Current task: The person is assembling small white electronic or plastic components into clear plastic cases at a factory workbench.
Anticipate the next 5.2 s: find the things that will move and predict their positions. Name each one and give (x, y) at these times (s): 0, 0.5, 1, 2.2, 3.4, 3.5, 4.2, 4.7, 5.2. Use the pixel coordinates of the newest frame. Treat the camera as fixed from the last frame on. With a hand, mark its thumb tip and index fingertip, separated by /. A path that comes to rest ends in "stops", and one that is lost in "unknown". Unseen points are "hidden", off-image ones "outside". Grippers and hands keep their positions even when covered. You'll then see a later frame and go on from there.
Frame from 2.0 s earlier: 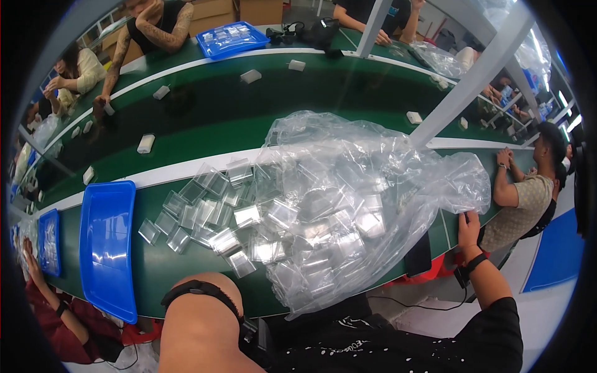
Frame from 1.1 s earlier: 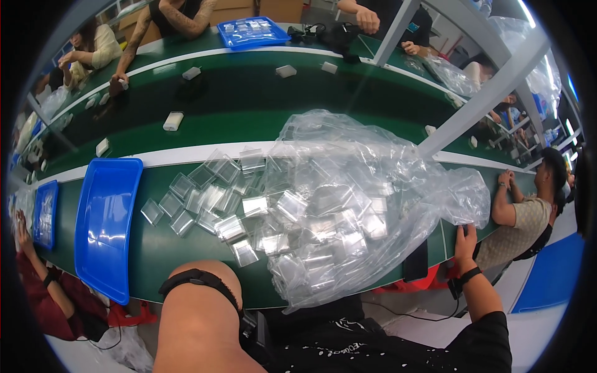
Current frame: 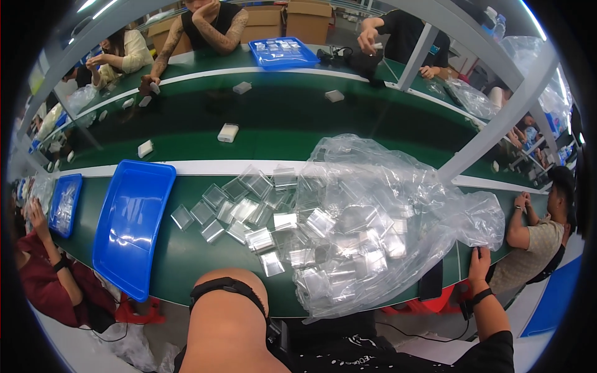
white component with pale cap and metal pin: (243, 88) (243, 88) (243, 88) (243, 88) (298, 91) (299, 91) (390, 179) (374, 307) (375, 314)
left hand: outside outside outside (346, 319)/(372, 286) (395, 218)/(383, 186) (391, 214)/(379, 182) (399, 247)/(446, 225) (375, 330)/(393, 314) (367, 340)/(374, 322)
right hand: (476, 249)/(477, 250) (476, 249)/(477, 249) (476, 250)/(477, 247) (480, 260)/(483, 251) (321, 92)/(302, 83) (320, 92)/(302, 84) (399, 211)/(380, 162) (387, 342)/(400, 311) (384, 342)/(389, 321)

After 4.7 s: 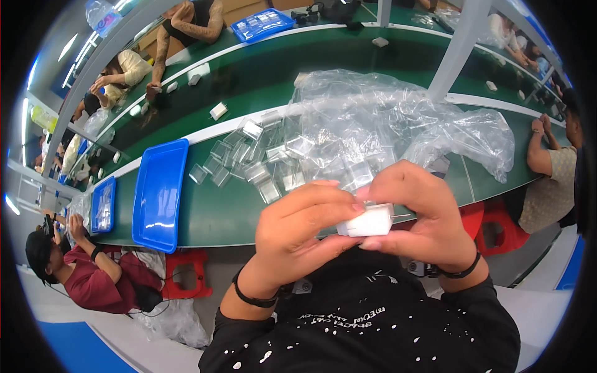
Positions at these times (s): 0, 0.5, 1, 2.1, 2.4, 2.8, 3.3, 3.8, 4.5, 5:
white component with pale cap and metal pin: (368, 221) (376, 234) (385, 237) (404, 236) (387, 239) (359, 251) (350, 249) (345, 248) (358, 259) (354, 258)
clear plastic case: hidden hidden hidden (275, 167) (269, 196) (314, 246) (327, 248) (336, 252) (344, 257) (342, 258)
left hand: (355, 234)/(359, 205) (359, 255)/(358, 229) (372, 253)/(371, 231) (277, 184)/(286, 168) (272, 207)/(266, 187) (307, 254)/(303, 234) (320, 254)/(327, 230) (346, 268)/(337, 237) (355, 276)/(342, 244) (349, 273)/(343, 237)
right hand: (367, 246)/(362, 198) (375, 255)/(373, 225) (374, 255)/(375, 227) (394, 247)/(388, 228) (368, 250)/(370, 230) (345, 254)/(346, 234) (348, 255)/(347, 234) (356, 245)/(351, 230) (365, 267)/(365, 257) (365, 270)/(360, 249)

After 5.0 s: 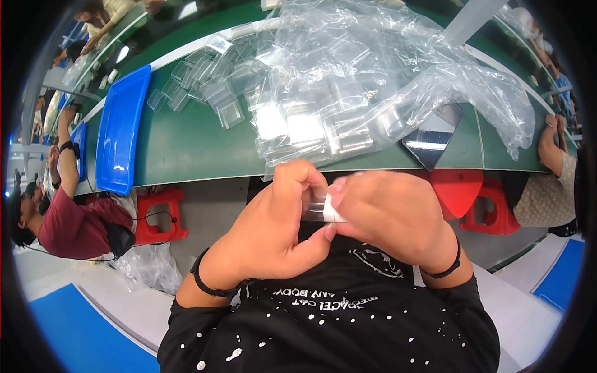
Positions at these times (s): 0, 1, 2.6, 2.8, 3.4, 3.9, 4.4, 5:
white component with pale cap and metal pin: (334, 208) (349, 196) (315, 189) (325, 190) (351, 215) (343, 206) (323, 194) (321, 198)
clear plastic case: (315, 207) (312, 198) (312, 190) (321, 192) (348, 216) (341, 206) (314, 196) (312, 199)
left hand: (323, 229)/(318, 178) (329, 227)/(327, 169) (305, 203)/(312, 179) (313, 201)/(317, 185) (323, 223)/(338, 213) (323, 218)/(332, 200) (320, 222)/(321, 179) (320, 216)/(320, 182)
right hand: (346, 228)/(341, 199) (360, 223)/(348, 191) (338, 202)/(331, 178) (346, 202)/(340, 178) (362, 229)/(360, 208) (359, 223)/(354, 188) (357, 215)/(347, 187) (347, 215)/(343, 197)

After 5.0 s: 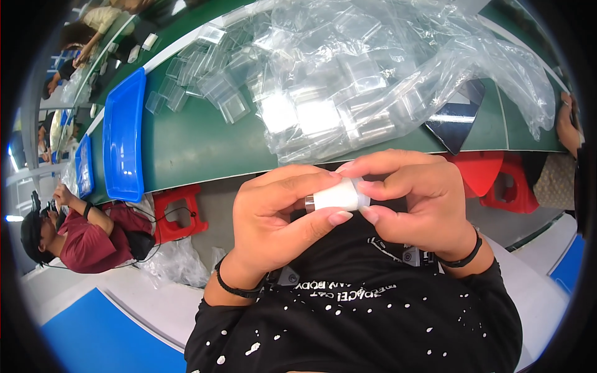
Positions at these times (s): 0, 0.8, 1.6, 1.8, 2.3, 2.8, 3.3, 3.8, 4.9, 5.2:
white component with pale cap and metal pin: (340, 197) (321, 137) (347, 207) (345, 218) (308, 166) (305, 163) (311, 179) (356, 240) (339, 184) (345, 178)
clear plastic case: (330, 199) (317, 138) (347, 214) (344, 223) (308, 172) (303, 168) (311, 185) (356, 246) (340, 188) (345, 178)
left hand: (339, 216)/(338, 180) (283, 152)/(317, 125) (338, 259)/(323, 166) (339, 267)/(330, 180) (308, 186)/(292, 123) (285, 181)/(269, 111) (307, 214)/(288, 144) (349, 290)/(341, 206) (340, 221)/(308, 147) (339, 221)/(314, 170)
right hand: (369, 214)/(364, 196) (352, 189)/(367, 126) (352, 240)/(355, 174) (351, 247)/(353, 184) (317, 217)/(301, 129) (324, 189)/(311, 135) (329, 211)/(317, 151) (355, 274)/(360, 199) (359, 210)/(354, 184) (363, 191)/(358, 139)

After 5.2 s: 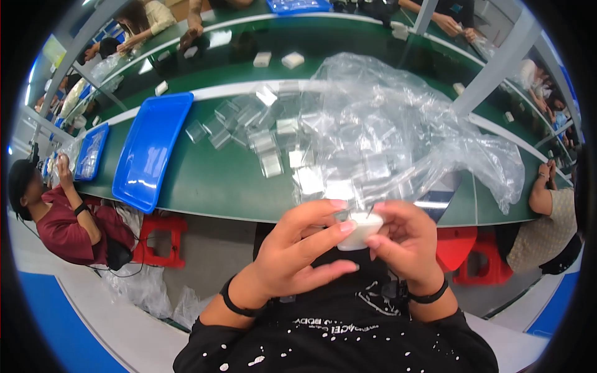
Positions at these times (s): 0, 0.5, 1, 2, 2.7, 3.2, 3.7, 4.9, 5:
white component with pale cap and metal pin: (360, 230) (342, 233) (405, 116) hidden hidden hidden hidden hidden hidden
clear plastic case: (360, 230) (343, 230) (405, 116) hidden hidden hidden hidden hidden hidden
white component with pale cap and metal pin: (293, 61) (293, 61) (293, 61) (293, 61) (348, 68) (355, 44) (425, 166) (475, 209) (474, 209)
left hand: (349, 261)/(349, 219) (333, 261)/(337, 216) (300, 251)/(295, 203) (247, 203)/(308, 141) (232, 158)/(264, 96) (291, 178)/(332, 128) (375, 179)/(395, 147) (284, 164)/(257, 147) (284, 164)/(255, 148)
right hand: (367, 243)/(371, 207) (353, 236)/(350, 209) (410, 132)/(408, 117) (414, 94)/(418, 85) (357, 77)/(345, 66) (361, 50)/(360, 42) (408, 190)/(434, 161) (475, 219)/(467, 200) (474, 219)/(467, 198)

